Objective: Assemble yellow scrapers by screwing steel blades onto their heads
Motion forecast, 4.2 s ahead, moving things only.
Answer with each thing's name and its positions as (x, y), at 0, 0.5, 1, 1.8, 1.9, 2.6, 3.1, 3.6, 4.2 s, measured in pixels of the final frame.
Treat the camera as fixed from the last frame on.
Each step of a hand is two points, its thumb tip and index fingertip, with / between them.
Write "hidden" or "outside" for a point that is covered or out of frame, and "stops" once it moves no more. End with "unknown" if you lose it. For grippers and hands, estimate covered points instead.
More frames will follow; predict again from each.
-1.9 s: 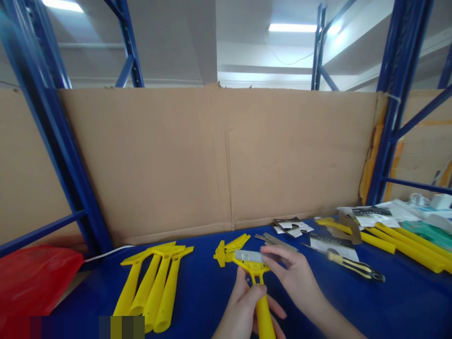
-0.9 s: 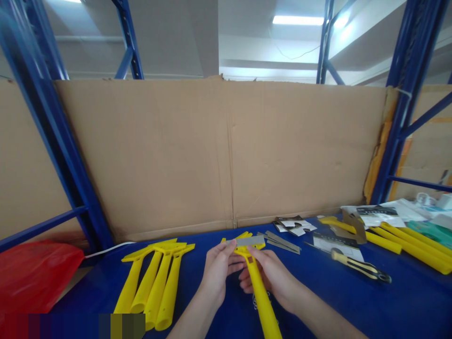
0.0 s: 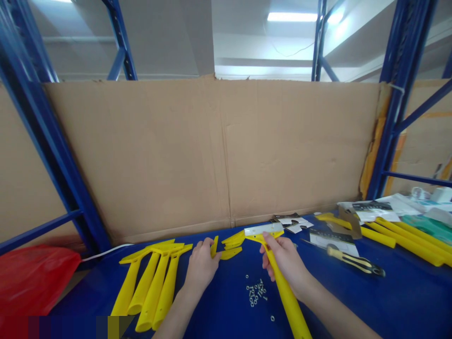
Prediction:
yellow scraper handle: (281, 281) (277, 285) (268, 293) (269, 295) (268, 294) (269, 296) (268, 296) (269, 296) (275, 293)
steel blade: (263, 229) (256, 237) (255, 241) (251, 245) (251, 245) (245, 247) (241, 248) (242, 248) (249, 238)
yellow clamp plate: (215, 246) (223, 229) (239, 243) (246, 245) (245, 246) (244, 251) (246, 251) (247, 252) (251, 246)
left hand: (217, 251)/(215, 244) (219, 230)/(219, 227) (236, 240)/(236, 240) (245, 249)/(250, 244) (244, 250)/(246, 237) (245, 257)/(245, 248) (243, 252)/(246, 244) (245, 255)/(246, 244) (232, 246)/(236, 240)
right hand: (261, 232)/(262, 248) (256, 239)/(256, 259) (245, 244)/(245, 267) (247, 237)/(245, 264) (247, 239)/(245, 264) (247, 244)/(243, 272) (243, 252)/(244, 266) (244, 253)/(245, 267) (250, 245)/(248, 258)

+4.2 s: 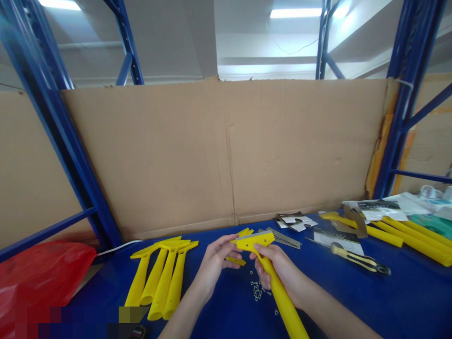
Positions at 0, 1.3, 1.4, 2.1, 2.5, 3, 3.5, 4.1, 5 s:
yellow scraper handle: (278, 288) (276, 289) (277, 289) (291, 283) (229, 215) (228, 218) (229, 218) (236, 217) (236, 213)
steel blade: (252, 235) (256, 236) (257, 235) (247, 239) (243, 241) (247, 244) (247, 245) hidden hidden
yellow clamp plate: (254, 242) (258, 242) (259, 242) (260, 242) (240, 239) (243, 242) (244, 243) hidden hidden
left hand: (236, 242)/(240, 237) (247, 246)/(245, 245) (246, 247)/(247, 244) (243, 256)/(252, 249) (236, 245)/(235, 242) (240, 253)/(239, 246) (242, 254)/(241, 247) (255, 256)/(250, 253) (252, 251)/(246, 248)
right hand: (253, 242)/(252, 254) (251, 245)/(252, 256) (252, 244)/(252, 257) (254, 242)/(254, 261) (255, 268)/(253, 276) (256, 283)/(255, 290) (255, 262)/(256, 268) (242, 252)/(240, 262) (245, 248)/(249, 232)

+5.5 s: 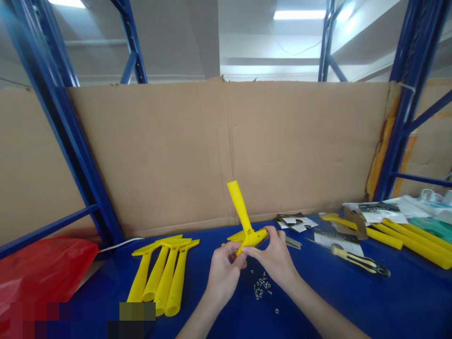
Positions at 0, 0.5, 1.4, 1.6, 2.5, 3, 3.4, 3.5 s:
yellow scraper handle: (242, 212) (229, 218) (233, 218) (235, 219) (239, 220) (228, 219) stops
yellow and black screwdriver: (352, 259) (352, 259) (275, 273) (275, 272) (272, 274) (268, 255) (266, 253) (269, 257)
left hand: (251, 251)/(249, 248) (240, 252)/(240, 245) (244, 252)/(242, 247) (246, 253)/(243, 248) (246, 254)/(243, 251) (240, 252)/(236, 250) unknown
right hand: (246, 246)/(259, 230) (308, 231)/(308, 225) (288, 281)/(277, 267) (287, 279)/(276, 266) (284, 279)/(277, 260) (280, 246)/(277, 241) (283, 244)/(282, 226) (282, 244)/(278, 232)

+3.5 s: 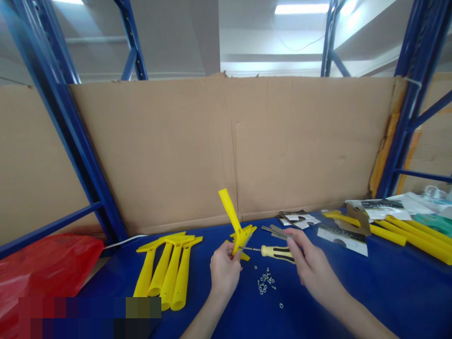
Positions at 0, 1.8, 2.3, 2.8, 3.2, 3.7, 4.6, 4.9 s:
yellow scraper handle: (233, 217) hidden hidden (236, 217) (239, 216) (226, 209) (290, 251) (290, 256)
steel blade: hidden hidden hidden hidden hidden hidden (261, 219) (257, 231)
yellow clamp plate: hidden hidden hidden hidden hidden (227, 229) (265, 222) (260, 234)
yellow and black screwdriver: (274, 251) (276, 248) (276, 248) (277, 247) (276, 249) (301, 240) (297, 240) (294, 242)
right hand: (286, 240)/(281, 228) (286, 237)/(283, 226) (285, 236)/(282, 231) (285, 243)/(279, 231) (285, 241)/(280, 240) (292, 235)/(293, 236) (291, 250)/(277, 245) (288, 249)/(285, 253)

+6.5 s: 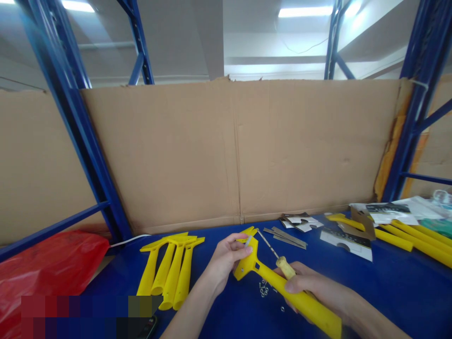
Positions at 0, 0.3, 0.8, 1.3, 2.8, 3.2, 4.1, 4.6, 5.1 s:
yellow scraper handle: (282, 286) (284, 285) (289, 274) (273, 244) (230, 223) (229, 222) (235, 223) stops
yellow clamp plate: (246, 260) (247, 259) (254, 242) hidden hidden hidden hidden hidden hidden
yellow and black screwdriver: (285, 268) (286, 266) (289, 256) (297, 264) (309, 253) stops
left hand: (256, 248)/(248, 237) (254, 248)/(249, 236) (249, 256)/(259, 236) (240, 254)/(251, 237) (243, 252)/(244, 243) (246, 251)/(245, 243) (257, 255)/(255, 249) stops
right hand: (286, 285)/(274, 269) (286, 281)/(272, 267) (284, 264)/(266, 264) (283, 242)/(280, 265) (275, 268)/(271, 274) (272, 262)/(269, 272) (252, 245)/(249, 252) (254, 244)/(254, 251) (256, 244)/(257, 243)

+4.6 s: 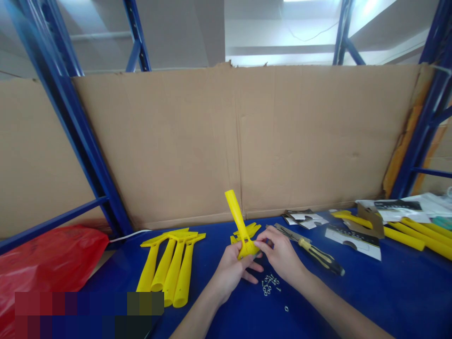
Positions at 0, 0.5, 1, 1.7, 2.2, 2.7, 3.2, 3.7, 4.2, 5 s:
yellow scraper handle: (239, 218) (239, 218) (231, 217) (228, 216) (236, 216) stops
yellow and black screwdriver: (314, 251) (314, 251) (306, 246) (297, 252) (290, 258) (289, 259) (289, 262) (291, 258) (287, 255) (286, 256)
left hand: (264, 253)/(259, 248) (263, 253)/(259, 248) (253, 248)/(252, 240) (246, 245)/(246, 238) (245, 249)/(249, 241) (246, 249)/(250, 242) (246, 250)/(250, 242) (246, 250)/(250, 244) stops
right hand: (257, 241)/(257, 248) (259, 241)/(259, 240) (280, 229)/(278, 230) (306, 258)/(293, 245) (300, 266)/(285, 249) (299, 266)/(283, 251) (300, 263)/(295, 244) (295, 258)/(297, 252) (296, 253)/(293, 248) (300, 248)/(297, 244)

